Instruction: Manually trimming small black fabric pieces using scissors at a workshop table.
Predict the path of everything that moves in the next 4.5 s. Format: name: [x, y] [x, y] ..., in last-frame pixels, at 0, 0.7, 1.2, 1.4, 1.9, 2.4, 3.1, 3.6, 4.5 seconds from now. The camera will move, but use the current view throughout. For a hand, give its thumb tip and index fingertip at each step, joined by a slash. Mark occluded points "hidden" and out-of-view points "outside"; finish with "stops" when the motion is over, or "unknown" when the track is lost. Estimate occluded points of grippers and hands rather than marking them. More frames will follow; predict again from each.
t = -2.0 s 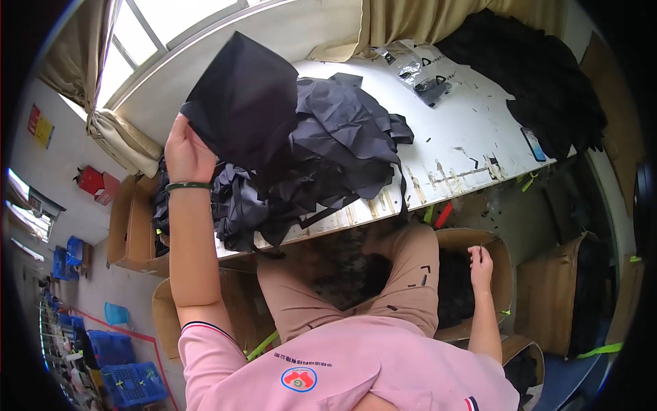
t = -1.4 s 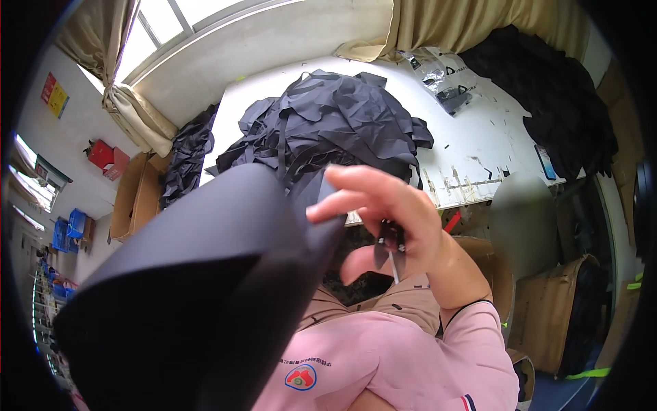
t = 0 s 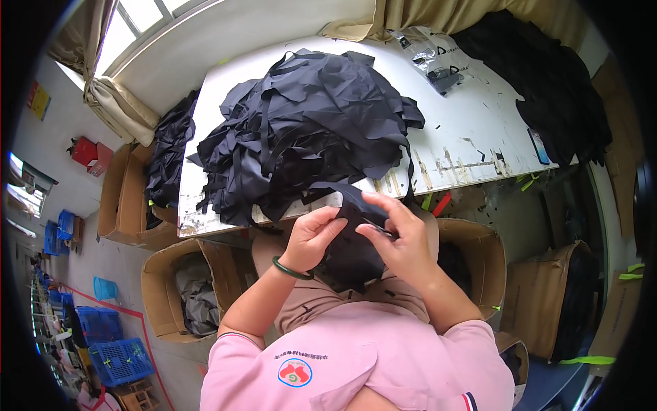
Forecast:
black fabric piece: [352, 241] [356, 247] [365, 262] [363, 265] [364, 268] [345, 263] [349, 266] [349, 268] [351, 273]
small thread snip scissors: [384, 231] [384, 226] [382, 227] [378, 228] [374, 217] [363, 248] [361, 245] [365, 245] [371, 255]
left hand: [342, 224]/[347, 220] [341, 237]/[345, 236] [343, 248]/[350, 237] [351, 253]/[355, 240] [350, 253]/[349, 247] [339, 237]/[336, 234] [343, 245]/[342, 241] [345, 250]/[345, 247] [347, 268]/[351, 262]
right hand: [365, 229]/[371, 200] [363, 241]/[369, 231] [364, 238]/[368, 232] [362, 237]/[366, 230] [356, 232]/[359, 214] [355, 260]/[366, 262] [348, 258]/[360, 250] [352, 257]/[362, 254] [365, 271]/[381, 261]

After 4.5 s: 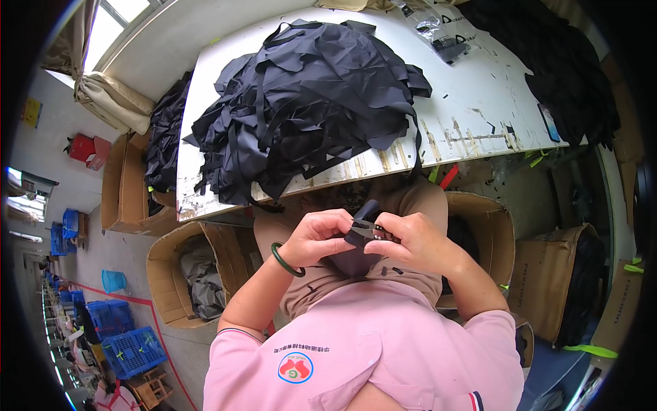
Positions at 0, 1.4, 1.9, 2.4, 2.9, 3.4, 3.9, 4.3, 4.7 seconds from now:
black fabric piece: [355, 252] [350, 275] [349, 275] [353, 243] [355, 244] [381, 251] [444, 239] hidden hidden
small thread snip scissors: [376, 232] [376, 254] [377, 250] [378, 226] [379, 227] [412, 220] [401, 173] [392, 144] [385, 121]
left hand: [350, 247]/[354, 241] [340, 268]/[344, 268] [342, 268]/[347, 268] [358, 228]/[362, 224] [359, 231]/[364, 224] [381, 246]/[388, 236] [383, 110]/[379, 97] [364, 107]/[363, 100] [368, 160]/[372, 162]
right hand: [369, 250]/[386, 238] [375, 273]/[384, 254] [376, 267]/[387, 253] [371, 246]/[387, 229] [373, 245]/[392, 233] [398, 232]/[404, 228] [477, 295]/[480, 298] [474, 239]/[472, 240] [398, 125]/[396, 118]

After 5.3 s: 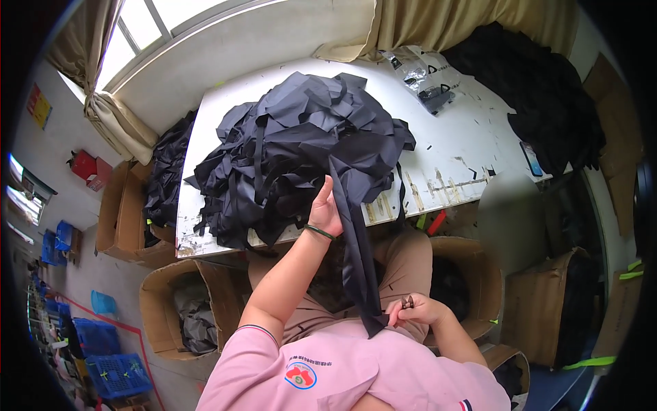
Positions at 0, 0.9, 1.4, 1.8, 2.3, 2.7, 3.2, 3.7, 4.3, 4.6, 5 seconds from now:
black fabric piece: [355, 241] [349, 228] [342, 242] [336, 265] [359, 253] [360, 255] [344, 274] [346, 275] [361, 291] stops
small thread snip scissors: [407, 303] [376, 254] [374, 257] [398, 240] [412, 228] [427, 226] [373, 258] [378, 264] [379, 261] [375, 254] [371, 246]
left hand: [327, 176]/[355, 177] [352, 267]/[360, 256] [364, 277]/[369, 265] [342, 257]/[343, 243] [335, 262]/[354, 263] [335, 267]/[338, 251] [339, 258]/[338, 241] [336, 261]/[336, 253] [342, 273]/[348, 262] [343, 278]/[347, 267] [347, 277]/[351, 265]
right hand: [399, 317]/[390, 322] [359, 258]/[364, 243] [358, 259]/[362, 249] [378, 245]/[377, 243] [397, 227]/[396, 228] [404, 228]/[413, 217] [352, 261]/[360, 249] [358, 267]/[364, 255] [359, 272]/[366, 266] [357, 269]/[364, 260] [352, 260]/[356, 250]

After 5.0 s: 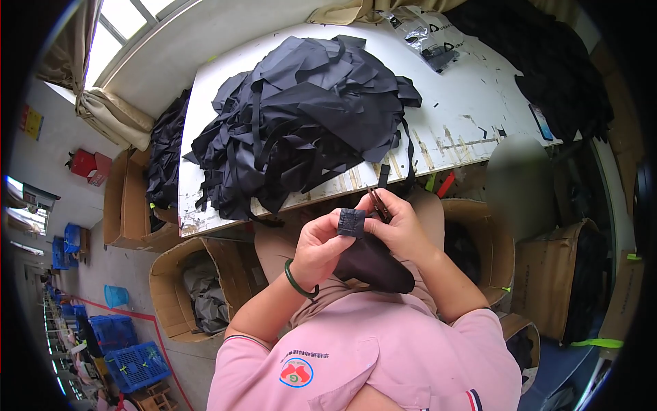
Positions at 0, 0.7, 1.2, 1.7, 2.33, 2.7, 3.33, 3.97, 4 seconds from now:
black fabric piece: [370, 257] [345, 252] [345, 254] [349, 253] [354, 258] [354, 261] [356, 261] [356, 269] [355, 270]
small thread snip scissors: [379, 206] [356, 233] [358, 231] [367, 232] [377, 238] [377, 238] [377, 239] [382, 252] [383, 254]
left hand: [354, 241]/[358, 228] [339, 229]/[334, 223] [342, 233]/[338, 227] [343, 238]/[345, 230] [349, 248]/[354, 242] [351, 251]/[353, 246] [350, 252]/[353, 247] [343, 263]/[347, 260] [342, 266]/[346, 263]
right hand: [359, 222]/[362, 211] [346, 248]/[354, 247] [345, 247]/[357, 236] [353, 245]/[361, 237] [370, 254]/[389, 243] [370, 256]/[388, 242] [371, 257]/[389, 242] [382, 268]/[394, 253] [382, 269]/[393, 254]

